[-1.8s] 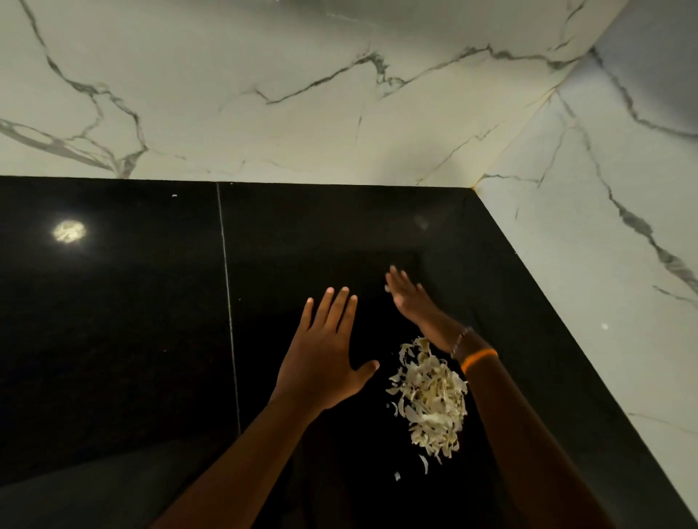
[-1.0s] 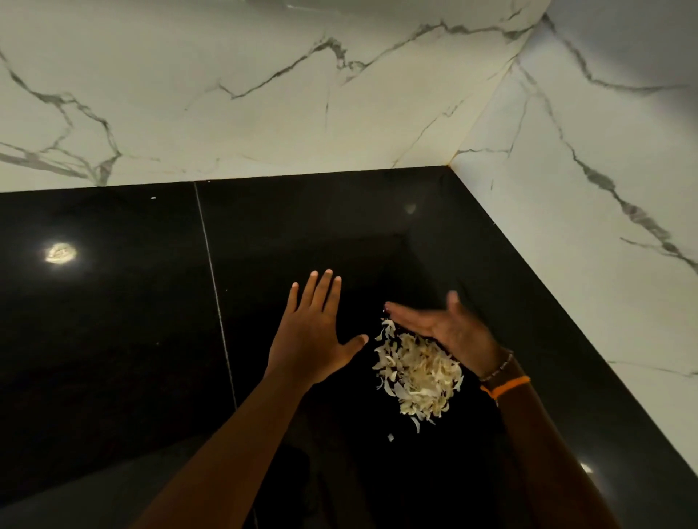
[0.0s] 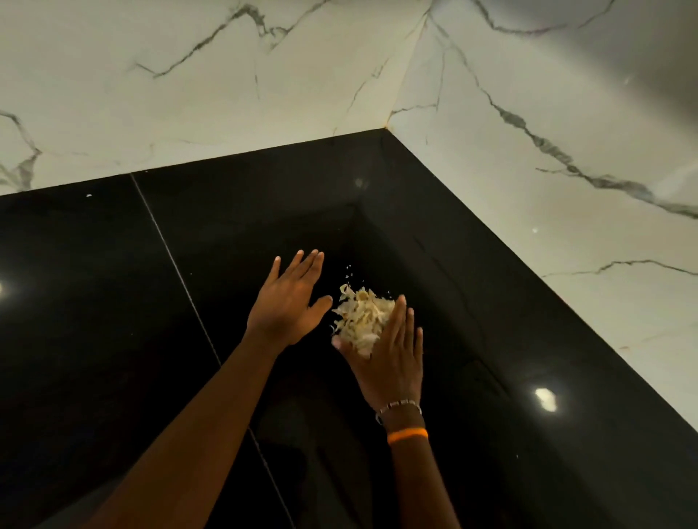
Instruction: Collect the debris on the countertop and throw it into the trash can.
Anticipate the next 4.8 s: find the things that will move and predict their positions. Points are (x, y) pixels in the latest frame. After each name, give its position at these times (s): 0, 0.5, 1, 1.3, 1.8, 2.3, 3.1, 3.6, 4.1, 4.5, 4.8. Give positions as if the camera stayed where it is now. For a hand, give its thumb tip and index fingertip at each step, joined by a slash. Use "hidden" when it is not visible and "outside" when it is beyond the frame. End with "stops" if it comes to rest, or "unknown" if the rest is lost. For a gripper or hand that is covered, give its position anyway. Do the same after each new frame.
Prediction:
bunch of garlic peels: (363, 319) (353, 315) (364, 318) (364, 318) (360, 316) (359, 322) (365, 361) (356, 373) (356, 363) stops
left hand: (329, 291)/(321, 247) (336, 288)/(321, 248) (348, 328)/(332, 289) (359, 333)/(336, 289) (342, 322)/(322, 280) (369, 337)/(329, 279) (361, 329)/(321, 276) (359, 333)/(341, 300) (337, 340)/(322, 282) (354, 397)/(356, 337) (346, 361)/(342, 372)
right hand: (332, 343)/(404, 297) (367, 287)/(381, 268) (507, 424)/(546, 424) (414, 364)/(459, 361) (392, 304)/(419, 286) (352, 273)/(347, 246) (329, 325)/(317, 290) (367, 342)/(347, 311) (387, 339)/(392, 314) (354, 398)/(354, 331) (355, 369)/(358, 352)

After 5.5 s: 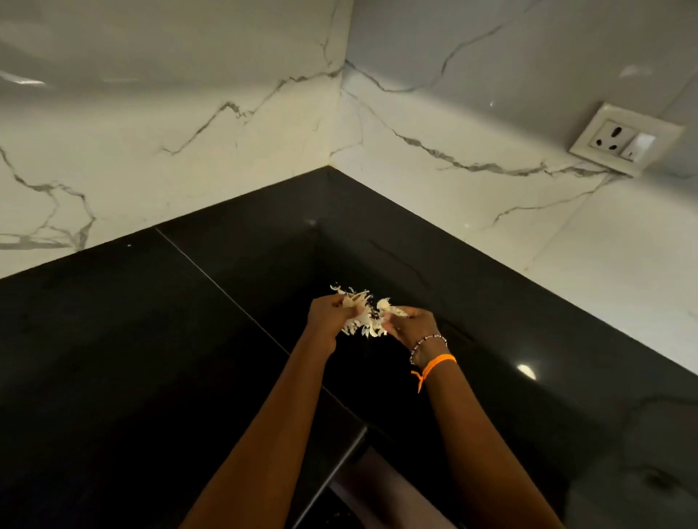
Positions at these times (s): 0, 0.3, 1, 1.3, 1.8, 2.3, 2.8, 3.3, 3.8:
bunch of garlic peels: (365, 312) (377, 327) (423, 499) outside outside outside hidden hidden hidden
left hand: (362, 312)/(358, 303) (370, 330)/(364, 318) (408, 506)/(408, 499) outside/(368, 526) outside outside outside (335, 517)/(359, 525) (343, 390)/(340, 369)
right hand: (383, 320)/(382, 315) (397, 334)/(401, 330) (447, 499)/(435, 477) outside/(406, 528) outside outside outside (380, 514)/(371, 512) (365, 398)/(368, 377)

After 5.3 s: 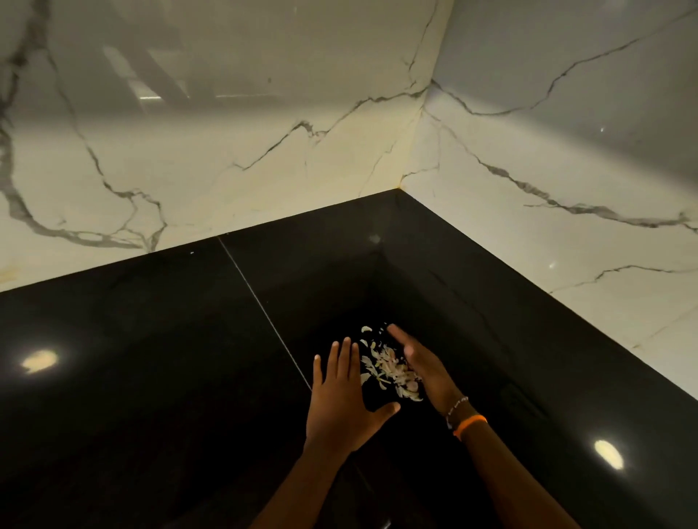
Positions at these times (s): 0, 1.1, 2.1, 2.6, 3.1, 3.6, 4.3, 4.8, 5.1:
bunch of garlic peels: (390, 369) (389, 384) (390, 376) (388, 376) (390, 389) (387, 519) outside outside hidden
left hand: (401, 400)/(354, 335) (371, 381)/(351, 336) (396, 387)/(397, 365) (373, 373)/(378, 374) (384, 397)/(385, 388) outside/(394, 527) outside outside outside
right hand: (399, 343)/(388, 327) (404, 376)/(418, 351) (380, 386)/(384, 364) (406, 369)/(399, 371) (424, 410)/(420, 400) outside/(416, 527) outside outside outside

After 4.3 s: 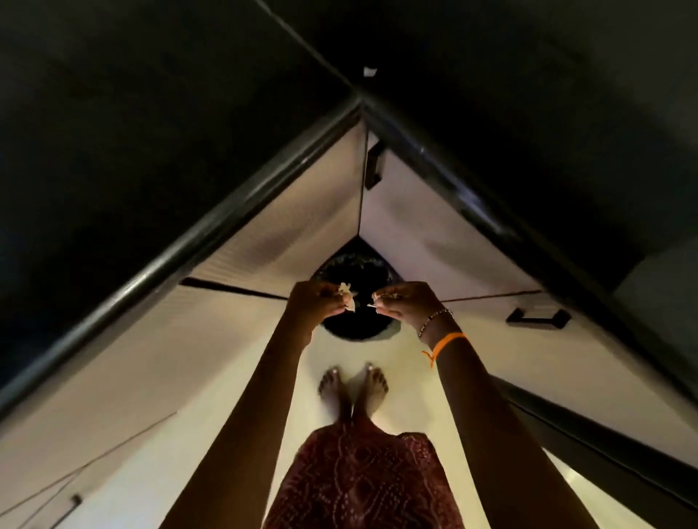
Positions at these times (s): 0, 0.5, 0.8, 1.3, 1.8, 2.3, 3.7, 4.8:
left hand: (343, 302)/(343, 299) (348, 302)/(344, 297) (335, 306)/(341, 304) (336, 266)/(321, 277) (278, 50)/(285, 30) (343, 39)/outside (365, 27)/outside outside
right hand: (381, 308)/(378, 301) (365, 299)/(363, 297) (366, 303)/(360, 302) (354, 216)/(327, 219) (305, 74)/(333, 19) outside outside outside

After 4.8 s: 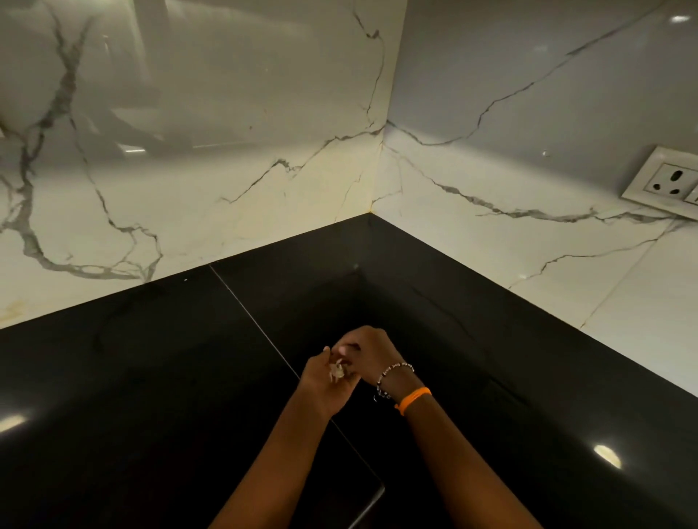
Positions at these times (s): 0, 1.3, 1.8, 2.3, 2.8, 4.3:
small garlic peel scraps: (337, 371) (324, 373) (331, 376) (326, 376) (333, 383) (282, 357)
left hand: (334, 348)/(358, 346) (326, 348)/(345, 344) (335, 350)/(355, 348) (331, 350)/(351, 347) (331, 361)/(353, 360) (279, 332)/(301, 321)
right hand: (342, 344)/(333, 351) (369, 402)/(356, 358) (365, 392)/(367, 371) (372, 390)/(376, 376) (353, 353)/(351, 354) (338, 371)/(370, 345)

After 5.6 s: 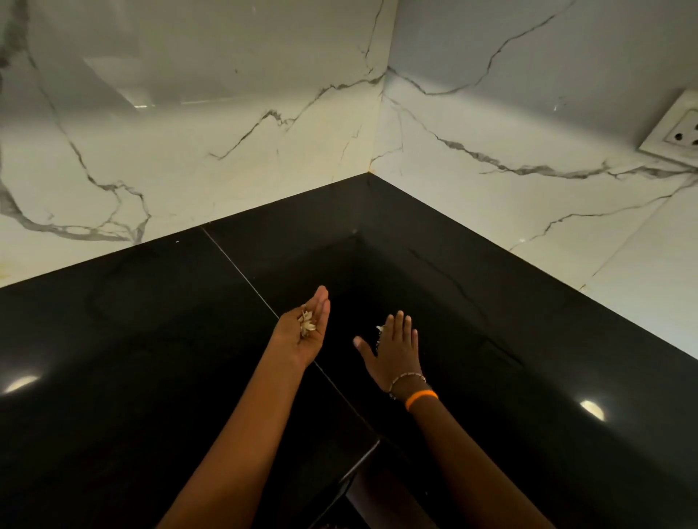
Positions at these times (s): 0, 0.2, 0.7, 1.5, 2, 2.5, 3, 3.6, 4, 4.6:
small garlic peel scraps: (306, 323) (312, 322) (325, 335) (323, 336) (305, 326) (307, 331) (303, 328) (314, 335) (326, 342) (327, 342)
left hand: (310, 304)/(323, 293) (315, 307)/(330, 290) (327, 317)/(345, 301) (310, 312)/(338, 309) (295, 302)/(321, 293) (314, 304)/(327, 295) (311, 305)/(318, 286) (316, 312)/(332, 292) (328, 316)/(348, 300) (333, 321)/(350, 302)
right hand: (358, 337)/(394, 314) (372, 324)/(379, 302) (371, 353)/(370, 346) (324, 315)/(315, 317) (355, 336)/(343, 333) (338, 365)/(346, 326) (328, 342)/(349, 312) (376, 351)/(416, 325) (381, 345)/(380, 318) (389, 344)/(387, 346)

